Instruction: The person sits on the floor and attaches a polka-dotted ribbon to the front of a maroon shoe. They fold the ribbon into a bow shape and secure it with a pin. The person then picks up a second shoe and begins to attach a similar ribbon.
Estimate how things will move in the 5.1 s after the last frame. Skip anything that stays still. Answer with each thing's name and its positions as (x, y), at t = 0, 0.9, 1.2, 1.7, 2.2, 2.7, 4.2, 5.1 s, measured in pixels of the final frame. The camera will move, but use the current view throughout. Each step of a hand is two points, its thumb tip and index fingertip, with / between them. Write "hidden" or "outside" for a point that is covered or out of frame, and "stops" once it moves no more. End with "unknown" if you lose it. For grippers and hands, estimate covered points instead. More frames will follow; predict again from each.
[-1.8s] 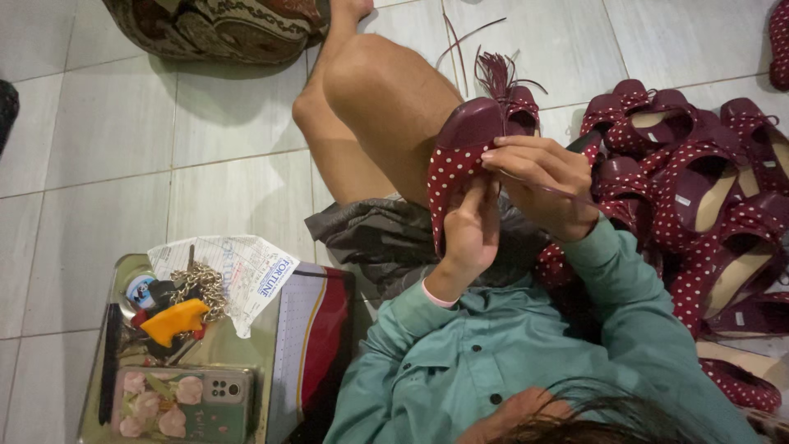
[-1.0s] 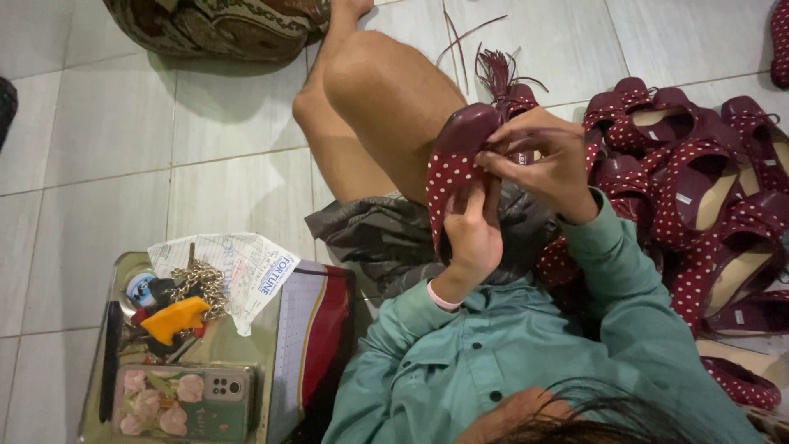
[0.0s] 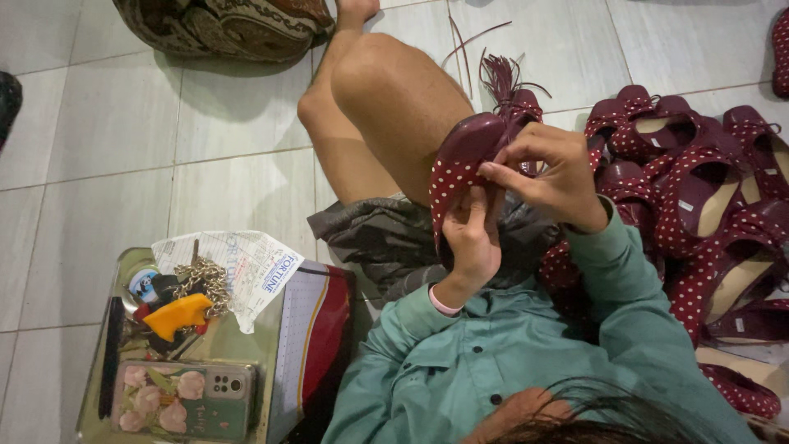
maroon polka-dot shoe: (466, 178) (466, 172) (466, 173) (466, 172) (472, 172) (466, 177) (474, 230) (473, 241)
thin maroon ribbon lace: (504, 146) (502, 143) (504, 144) (503, 143) (505, 172) (495, 165) (491, 160) (503, 167)
left hand: (476, 192)/(474, 173) (472, 186)/(483, 172) (478, 183)/(490, 166) (480, 186)/(483, 168) (475, 187)/(487, 172) (462, 194)/(492, 176) (458, 216)/(460, 200) (478, 228)/(486, 222)
right hand: (487, 166)/(498, 161) (487, 157)/(497, 155) (486, 160)/(496, 158) (487, 158)/(499, 157) (489, 175)/(513, 161) (488, 182)/(493, 171) (472, 212)/(489, 204) (512, 161)/(505, 167)

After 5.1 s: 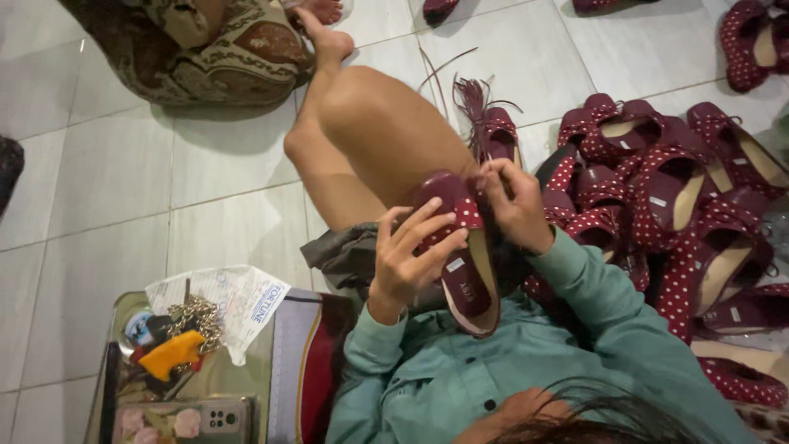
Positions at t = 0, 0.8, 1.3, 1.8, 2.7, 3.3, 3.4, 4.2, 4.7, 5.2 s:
thin maroon ribbon lace: (478, 179) (455, 170) (494, 138) (565, 236) (524, 179) (526, 175) (529, 174) (509, 154) (530, 176) (532, 227)
left hand: (460, 238)/(466, 232) (463, 222)/(469, 214) (458, 223)/(461, 213) (447, 214)/(448, 202) (461, 221)/(461, 205) (452, 215)/(454, 203) (452, 216)/(451, 210) (451, 222)/(453, 216) (455, 211)/(456, 207) (462, 220)/(462, 212)
right hand: (486, 172)/(481, 178) (459, 169)/(455, 154) (492, 141)/(479, 144) (614, 230)/(574, 235) (588, 158)/(576, 159) (588, 150)/(575, 140) (586, 150)/(573, 144) (553, 180)/(554, 168) (598, 183)/(598, 193) (613, 278)/(592, 248)

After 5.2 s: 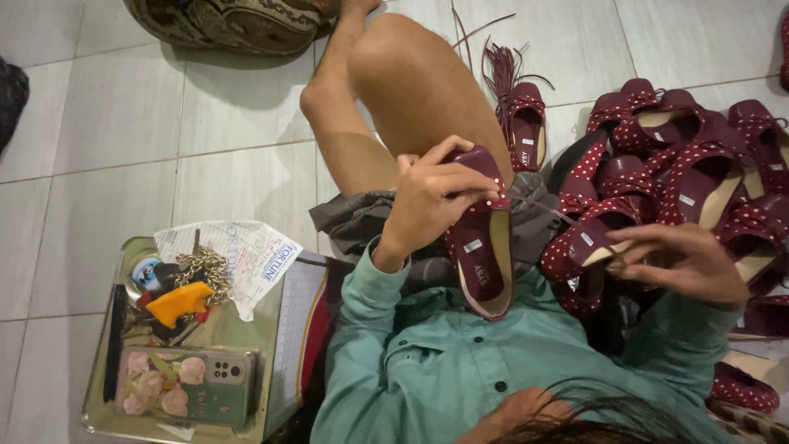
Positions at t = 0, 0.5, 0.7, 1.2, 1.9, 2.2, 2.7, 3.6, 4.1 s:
thin maroon ribbon lace: (555, 213) (523, 223) (507, 231) (503, 234) (502, 223) (500, 218) (479, 231) (533, 208) (517, 204)
left hand: (489, 197)/(490, 189) (485, 198)/(491, 188) (482, 201)/(486, 192) (490, 204)/(488, 192) (494, 201)/(489, 187) (487, 198)/(486, 186) (475, 205)/(478, 193) (474, 193)/(470, 182) (471, 194)/(466, 183)
right hand: (633, 274)/(616, 241) (499, 259)/(497, 257) (486, 259)/(468, 250) (475, 250)/(460, 244) (473, 240)/(456, 231) (475, 220)/(475, 213) (471, 206)/(495, 183) (641, 217)/(635, 227) (537, 205)/(556, 189)

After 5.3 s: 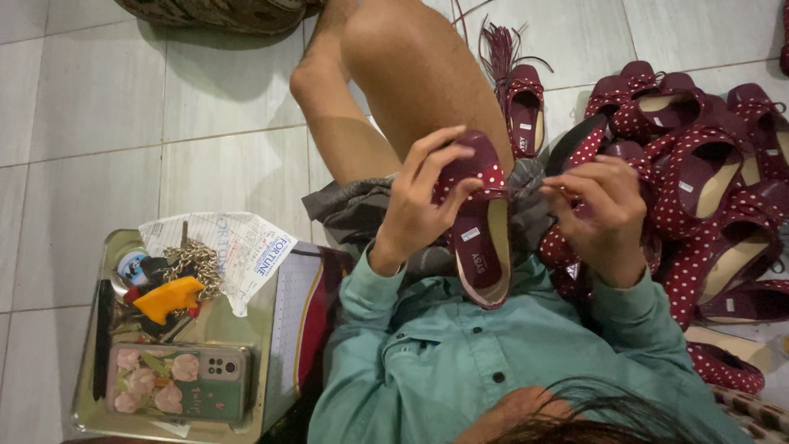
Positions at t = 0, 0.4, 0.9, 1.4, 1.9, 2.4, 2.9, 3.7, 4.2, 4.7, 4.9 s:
maroon polka-dot shoe: (476, 220) (477, 218) (489, 217) (493, 218) (494, 218) (480, 219) (474, 217) stops
thin maroon ribbon lace: (518, 190) (507, 191) (533, 190) (507, 186) (515, 174) (509, 175) (502, 185) (494, 185) (504, 184) stops
left hand: (476, 183)/(462, 157) (479, 199)/(467, 177) (487, 183)/(483, 175) (489, 178)/(478, 171) (488, 186)/(484, 173) (479, 184)/(472, 173) (474, 183)/(469, 172) (472, 187)/(465, 178) (474, 179)/(462, 176) (464, 176)/(464, 162) (462, 176)/(472, 164)
right hand: (548, 192)/(558, 184) (520, 210)/(520, 193) (516, 193)/(518, 177) (502, 196)/(503, 178) (502, 182)/(507, 177) (492, 189)/(497, 175) (487, 190)/(494, 178) (487, 190)/(489, 187) (493, 186)/(493, 182) (498, 184)/(497, 188) (501, 182)/(499, 186)

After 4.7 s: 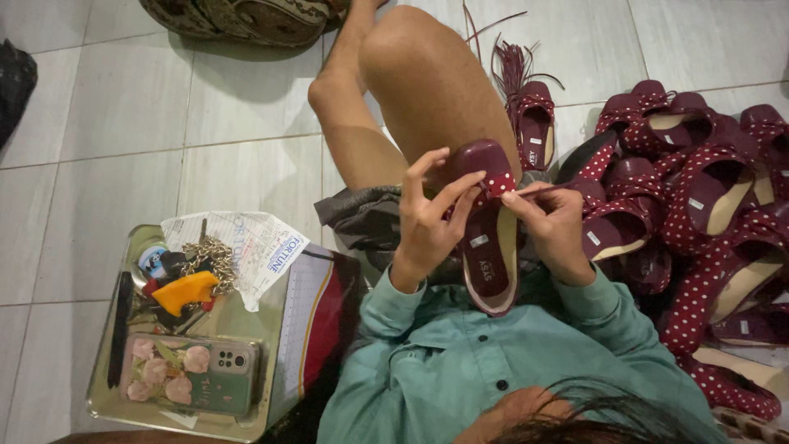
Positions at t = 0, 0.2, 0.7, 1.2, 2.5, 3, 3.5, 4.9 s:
left hand: (476, 189)/(477, 175) (474, 189)/(484, 177) (481, 187)/(487, 170) (479, 201)/(482, 184) (490, 202)/(481, 194) (481, 204)/(476, 191) (480, 196)/(469, 188) (461, 181)/(474, 177)

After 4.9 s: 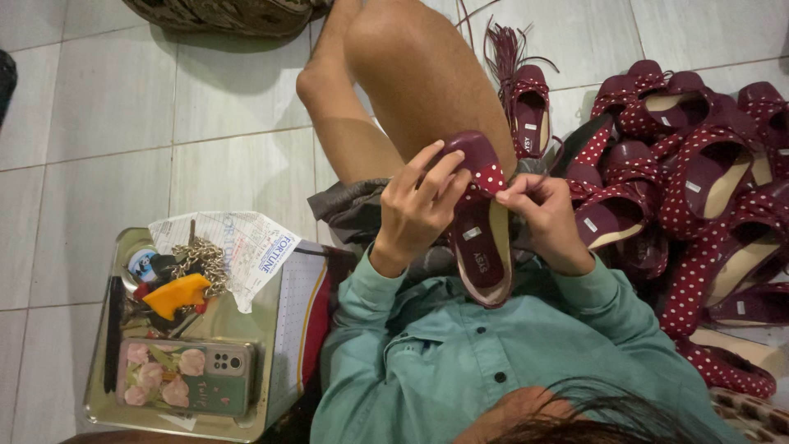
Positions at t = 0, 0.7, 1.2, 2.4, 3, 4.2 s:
thin maroon ribbon lace: (493, 194) (501, 188) (501, 184) (486, 183) (469, 189) (470, 190)
left hand: (451, 172)/(464, 167) (459, 187)/(455, 173) (465, 201)/(462, 188) (466, 199)/(461, 182) (413, 209)/(408, 204) (417, 248)/(442, 235)
right hand: (503, 194)/(507, 204) (562, 151)/(543, 160) (592, 141)/(569, 123) (517, 190)/(504, 173) (534, 182)/(520, 164) (509, 175)/(500, 166)

